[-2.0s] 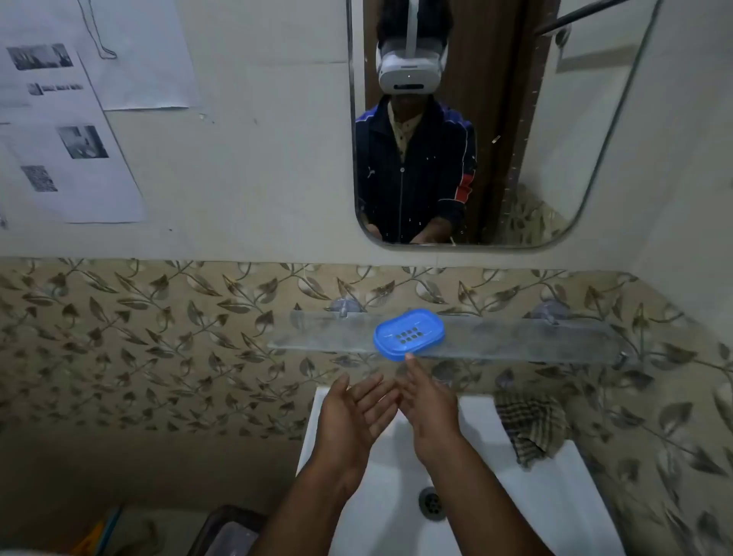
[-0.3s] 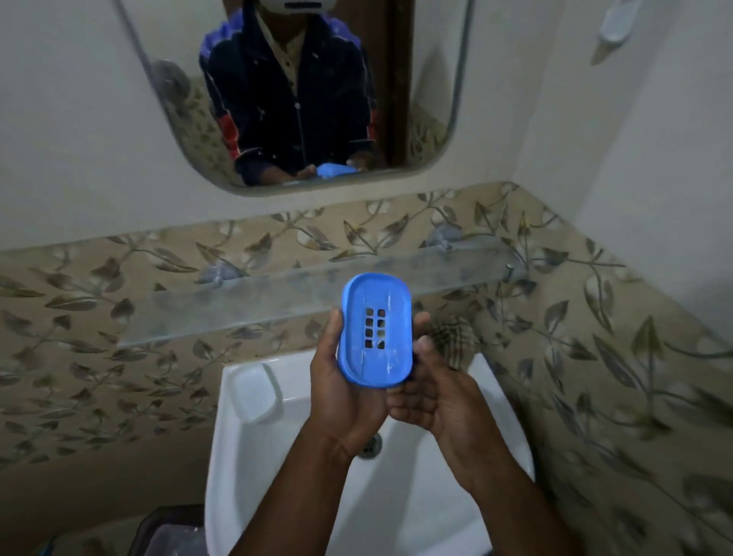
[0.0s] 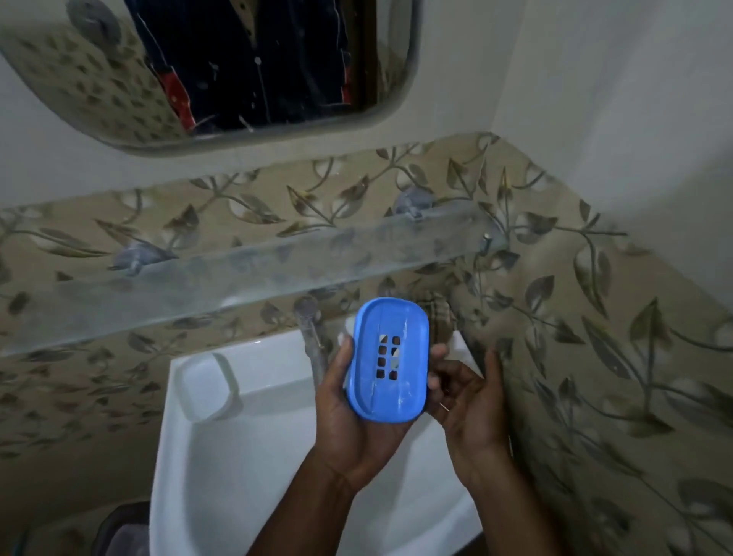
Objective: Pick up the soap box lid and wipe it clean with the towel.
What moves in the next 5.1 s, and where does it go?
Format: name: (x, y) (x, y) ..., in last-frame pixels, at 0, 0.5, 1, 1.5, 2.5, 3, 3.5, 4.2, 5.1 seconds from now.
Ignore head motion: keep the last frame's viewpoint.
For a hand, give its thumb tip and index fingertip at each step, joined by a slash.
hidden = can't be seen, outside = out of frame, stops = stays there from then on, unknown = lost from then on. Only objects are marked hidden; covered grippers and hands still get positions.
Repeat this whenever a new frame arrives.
blue slotted soap box lid: (388, 359) (380, 362) (373, 365) (365, 374) (184, 465) (228, 435) (256, 440) (220, 400) (163, 377)
beige checked towel: (438, 315) (438, 315) (409, 311) (418, 329) outside outside hidden hidden hidden

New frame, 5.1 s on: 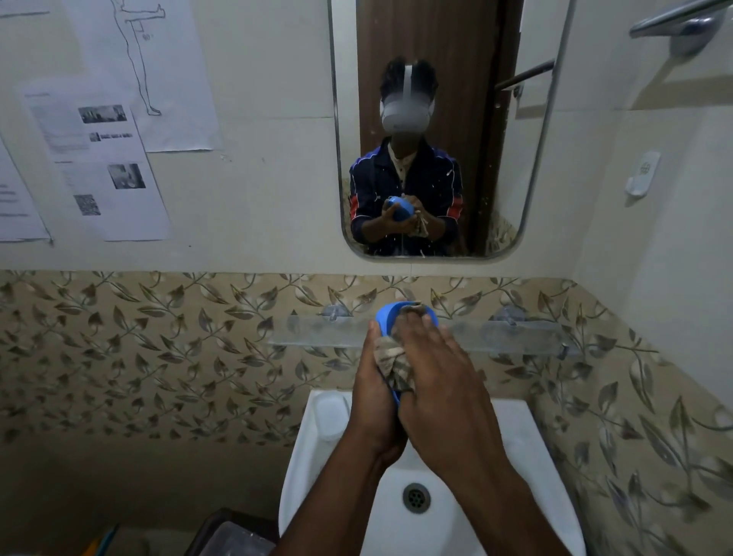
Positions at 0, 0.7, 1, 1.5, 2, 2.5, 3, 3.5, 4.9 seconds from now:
blue slotted soap box lid: (403, 344) (393, 339) (396, 338) (385, 324) (384, 315) (385, 313) (374, 322) (374, 324) (377, 342)
beige checked towel: (395, 358) (387, 358) (389, 375) (409, 372) (393, 375) (392, 371) (402, 398) (400, 389) (396, 423)
left hand: (385, 329)/(426, 326) (365, 310)/(407, 318) (368, 312)/(415, 326) (353, 293)/(394, 298) (350, 290)/(404, 302) (350, 287)/(404, 294) (345, 291)/(389, 289) (345, 296)/(386, 298) (363, 309)/(389, 324)
right hand: (409, 382)/(399, 320) (399, 381)/(373, 313) (399, 387)/(373, 333) (425, 394)/(405, 352) (406, 387)/(384, 338) (409, 391)/(382, 337) (417, 407)/(386, 353) (411, 400)/(378, 355) (400, 425)/(371, 380)

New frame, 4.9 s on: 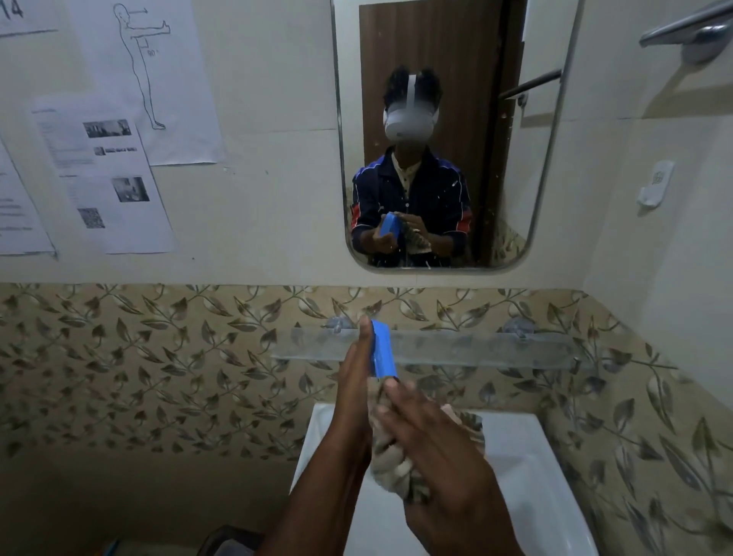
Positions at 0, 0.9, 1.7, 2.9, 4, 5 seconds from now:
blue slotted soap box lid: (383, 358) (393, 411) (381, 407) (411, 412) (384, 366) (357, 356)
beige checked towel: (403, 447) (410, 398) (435, 409) (444, 411) (417, 404) (409, 415)
left hand: (368, 323)/(394, 339) (385, 345)/(412, 369) (383, 354)/(435, 388) (412, 370)/(429, 380) (365, 326)/(378, 334) (323, 332)/(330, 335)
right hand: (408, 449)/(376, 401) (394, 382)/(390, 331) (408, 367)/(400, 327) (436, 390)/(406, 343) (406, 354)/(407, 333) (400, 353)/(398, 362)

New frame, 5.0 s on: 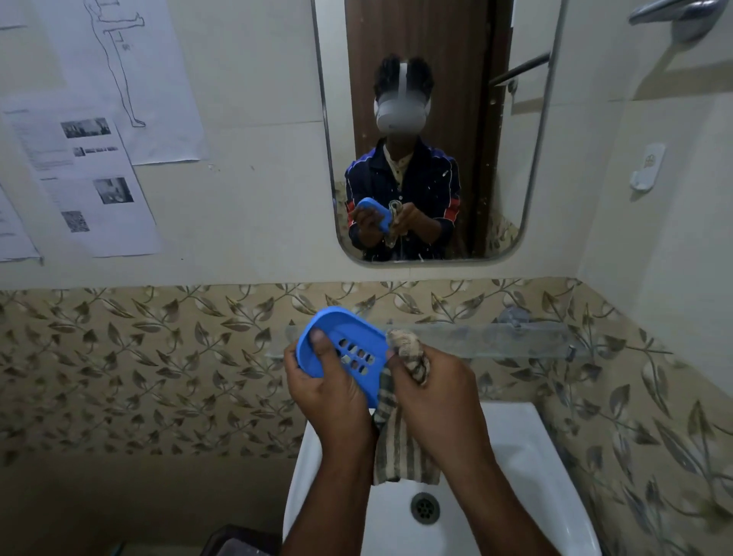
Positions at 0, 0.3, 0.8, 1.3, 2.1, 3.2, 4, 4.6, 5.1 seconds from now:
blue slotted soap box lid: (348, 354) (403, 387) (404, 406) (396, 406) (375, 368) (390, 383) (383, 384) (384, 385) (384, 378)
beige checked towel: (402, 413) (430, 371) (421, 385) (407, 385) (414, 406) (418, 395) (400, 387) (406, 384) (407, 392)
left hand: (312, 331)/(320, 334) (401, 368)/(394, 342) (406, 375)/(404, 380) (388, 383)/(406, 365) (368, 341)/(350, 329) (364, 343)/(421, 342) (358, 340)/(408, 336) (354, 344)/(410, 343) (340, 340)/(401, 340)
right hand: (392, 350)/(390, 359) (435, 372)/(407, 325) (425, 382)/(394, 338) (416, 386)/(375, 342) (401, 352)/(411, 318) (411, 365)/(403, 320) (404, 378)/(388, 329) (408, 377)/(396, 330) (414, 407)/(405, 358)

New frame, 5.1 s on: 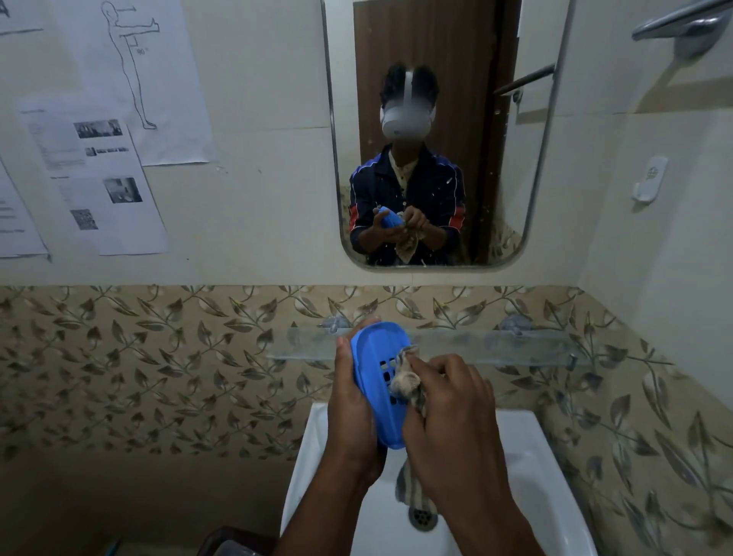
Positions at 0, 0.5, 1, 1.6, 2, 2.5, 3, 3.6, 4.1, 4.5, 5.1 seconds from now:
blue slotted soap box lid: (386, 381) (371, 363) (369, 362) (392, 370) (383, 353) (376, 351) (371, 347) (381, 356) (376, 363) (380, 357) (390, 351)
beige checked towel: (409, 395) (410, 415) (406, 445) (409, 395) (409, 402) (421, 398) (422, 401) (428, 408) (426, 451) (399, 455) (404, 434)
left hand: (343, 342)/(403, 343) (326, 327)/(385, 323) (320, 327)/(384, 322) (357, 328)/(415, 332) (341, 314)/(396, 312) (335, 312)/(385, 302) (325, 308)/(367, 290) (330, 319)/(384, 306) (329, 321)/(374, 305) (326, 325)/(388, 315) (350, 329)/(406, 327)
right hand: (415, 410)/(407, 362) (406, 420)/(397, 384) (396, 411)/(386, 377) (403, 380)/(387, 334) (408, 399)/(388, 360) (418, 405)/(405, 378) (437, 414)/(408, 379) (411, 375)/(408, 365) (415, 400)/(408, 400) (390, 428)/(372, 421) (392, 395)/(370, 368)

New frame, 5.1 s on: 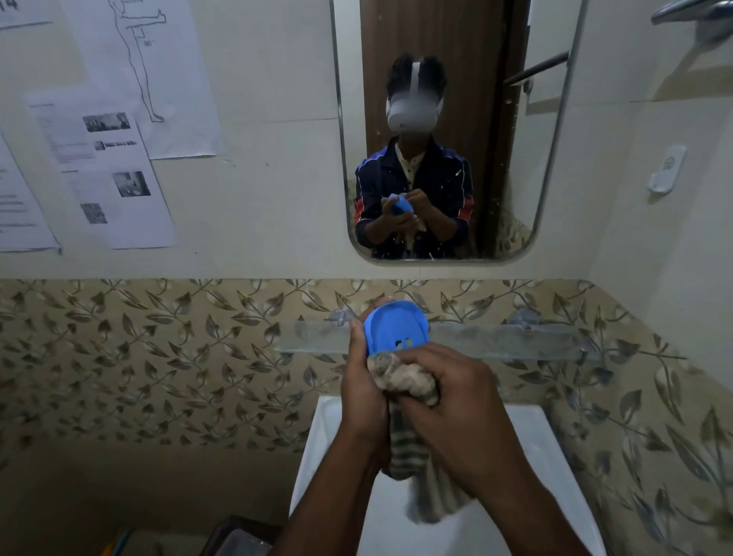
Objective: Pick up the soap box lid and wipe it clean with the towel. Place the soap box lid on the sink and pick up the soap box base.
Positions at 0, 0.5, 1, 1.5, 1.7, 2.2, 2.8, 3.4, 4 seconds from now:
blue slotted soap box lid: (397, 344) (381, 372) (386, 391) (382, 424) (382, 428) (393, 420) stops
beige checked towel: (412, 426) (437, 450) (423, 484) (405, 504) (394, 505) (399, 479) (392, 472) (416, 507) (414, 456)
left hand: (357, 322)/(414, 320) (336, 332)/(391, 329) (346, 351)/(358, 357) (347, 410)/(352, 405) (358, 416)/(359, 407) (385, 437)/(394, 438) (368, 437)/(382, 442) (408, 451)/(412, 465) (423, 398)/(399, 355)
right hand: (400, 388)/(378, 361) (446, 388)/(434, 361) (407, 421)/(411, 411) (401, 440)/(402, 453) (393, 443)/(395, 467) (398, 439)/(396, 452) (391, 432)/(394, 446) (417, 472)/(413, 471) (435, 470)/(425, 464)

